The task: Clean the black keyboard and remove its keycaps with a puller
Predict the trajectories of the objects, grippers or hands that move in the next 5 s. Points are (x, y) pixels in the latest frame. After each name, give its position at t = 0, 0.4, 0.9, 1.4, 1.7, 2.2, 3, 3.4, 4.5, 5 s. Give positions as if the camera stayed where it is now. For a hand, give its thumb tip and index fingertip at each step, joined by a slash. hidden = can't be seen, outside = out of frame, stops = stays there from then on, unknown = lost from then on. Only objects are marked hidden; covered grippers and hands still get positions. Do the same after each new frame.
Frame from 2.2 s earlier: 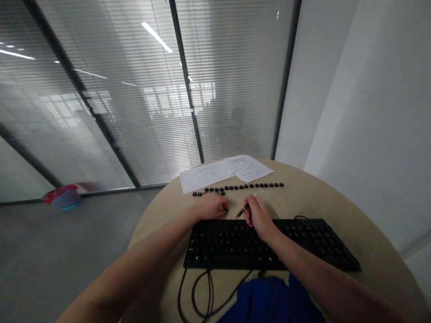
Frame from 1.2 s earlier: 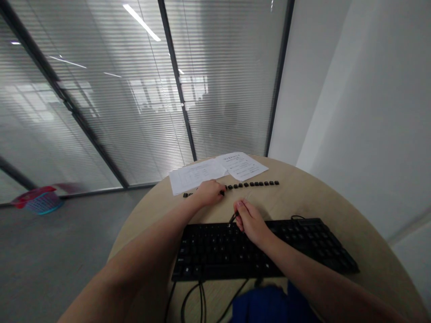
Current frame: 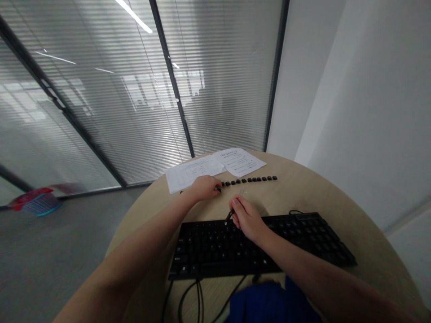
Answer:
left hand: (216, 191)/(220, 189) (216, 191)/(218, 188) (218, 191)/(218, 187) (217, 183)/(216, 183) (216, 184)/(217, 184) (216, 188)/(217, 185) (218, 190)/(218, 187) (210, 190)/(209, 193) (218, 223)/(219, 226) (218, 223)/(218, 227)
right hand: (231, 198)/(231, 211) (231, 198)/(231, 210) (231, 197)/(231, 210) (230, 197)/(232, 209) (231, 197)/(231, 209) (231, 198)/(231, 209) (232, 198)/(231, 209) (232, 197)/(233, 209) (228, 202)/(234, 211) (229, 210)/(234, 219)

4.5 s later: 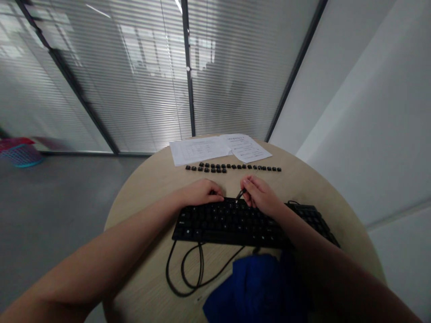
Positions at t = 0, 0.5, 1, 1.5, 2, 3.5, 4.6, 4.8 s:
wire keycap puller with black handle: (244, 190) (243, 193) (240, 195) (242, 194) (248, 188) (248, 181) (240, 166) (244, 164)
black keycap: hidden hidden hidden hidden (232, 196) (236, 184) (229, 170) (229, 170)
left hand: (222, 200)/(222, 203) (223, 199)/(220, 203) (223, 199)/(220, 203) (222, 199)/(220, 202) (228, 201)/(232, 198) (216, 192)/(212, 193) (215, 193)/(209, 197) (217, 194)/(210, 197)
right hand: (240, 180)/(243, 190) (237, 189)/(239, 198) (232, 200)/(234, 204) (233, 198)/(235, 203) (248, 178)/(245, 187) (235, 187)/(237, 183) (231, 170)/(231, 168) (240, 157)/(238, 163)

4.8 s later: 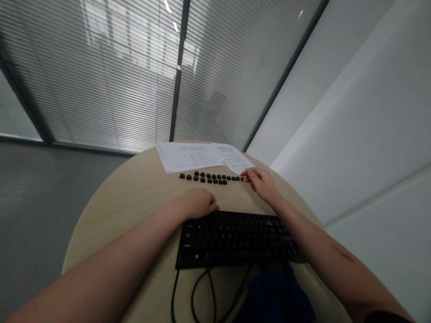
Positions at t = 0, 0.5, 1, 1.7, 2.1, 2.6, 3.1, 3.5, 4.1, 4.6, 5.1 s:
wire keycap puller with black handle: (249, 178) (257, 208) (256, 207) (255, 212) (264, 203) (261, 205) (261, 205) (269, 203) (265, 211) hidden hidden
black keycap: hidden hidden hidden hidden (249, 209) (247, 214) (246, 216) (243, 207) (251, 212) (237, 184) (230, 181)
left hand: (219, 207)/(209, 210) (221, 205)/(207, 211) (221, 206)/(206, 211) (222, 211)/(207, 212) (221, 212)/(209, 211) (244, 219)/(247, 218) (244, 221)/(245, 219) (241, 210)/(243, 208) (249, 218)/(250, 214) (224, 207)/(212, 211) (225, 212)/(212, 213)
right hand: (246, 170)/(241, 175) (261, 200)/(257, 206) (259, 196)/(255, 206) (248, 215)/(251, 221) (271, 194)/(262, 204) (267, 192)/(258, 202) (267, 192)/(257, 203) (271, 189)/(263, 202) (250, 216)/(246, 211) (237, 187)/(237, 185) (231, 184)/(230, 182)

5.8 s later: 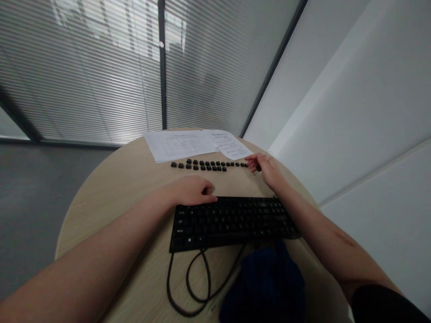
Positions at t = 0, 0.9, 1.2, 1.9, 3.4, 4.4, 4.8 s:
wire keycap puller with black handle: (258, 167) (256, 190) (256, 191) (254, 193) (255, 196) (257, 190) (263, 194)
black keycap: hidden hidden hidden hidden hidden (242, 200) (240, 191)
left hand: (216, 199)/(204, 200) (215, 199)/(203, 200) (215, 200)/(203, 199) (215, 200)/(203, 199) (214, 201)/(202, 199) (238, 205)/(239, 204) (238, 195)/(238, 191)
right hand: (256, 152)/(245, 161) (255, 179)/(254, 189) (259, 178)/(253, 191) (255, 182)/(251, 193) (255, 188)/(250, 199) (263, 180)/(254, 190) (262, 177)/(259, 193)

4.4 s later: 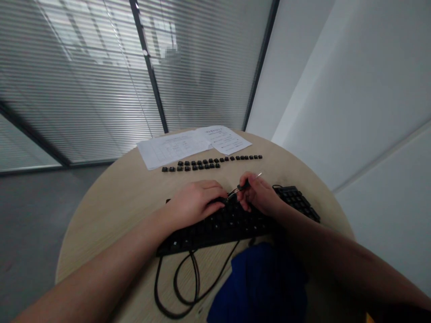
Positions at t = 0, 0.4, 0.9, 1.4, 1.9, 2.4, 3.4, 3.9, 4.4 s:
wire keycap puller with black handle: (244, 186) (252, 188) (248, 193) (245, 173) hidden hidden (250, 183) (248, 189) (247, 189)
black keycap: (226, 199) (221, 191) (228, 195) (231, 174) (226, 166) stops
left hand: (223, 204)/(226, 203) (219, 194)/(221, 190) (225, 198)/(229, 193) (215, 188)/(215, 181) (207, 194)/(202, 197) (206, 194)/(203, 198) (209, 200)/(198, 201) stops
right hand: (247, 174)/(242, 185) (248, 171)/(249, 187) (232, 194)/(228, 193) (234, 179)/(231, 173) (229, 169)/(228, 166) (228, 166)/(227, 164) (250, 179)/(249, 180) (246, 180)/(248, 187) (240, 191)/(243, 195)

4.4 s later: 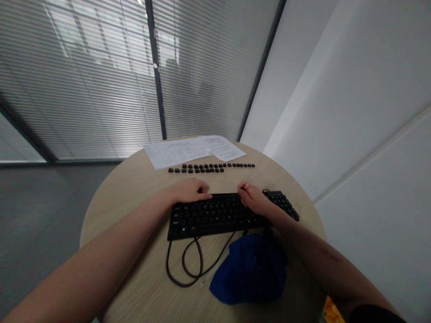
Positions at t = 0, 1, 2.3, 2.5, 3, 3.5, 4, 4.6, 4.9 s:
wire keycap puller with black handle: (243, 189) (246, 188) (243, 187) (242, 181) (250, 181) (257, 180) (264, 180) (249, 187) (248, 189)
black keycap: hidden (232, 198) (226, 190) (227, 187) (229, 170) stops
left hand: (211, 196)/(199, 198) (227, 203)/(232, 200) (222, 194)/(226, 191) (219, 193)/(226, 183) (206, 192)/(201, 194) (206, 190)/(198, 193) (207, 193)/(197, 196) stops
right hand: (237, 191)/(239, 195) (249, 177)/(246, 185) (227, 196)/(225, 193) (227, 190)/(227, 188) (230, 172)/(230, 171) (227, 171)/(228, 170) (270, 164)/(258, 176) (248, 180)/(247, 186) (246, 182)/(245, 189)

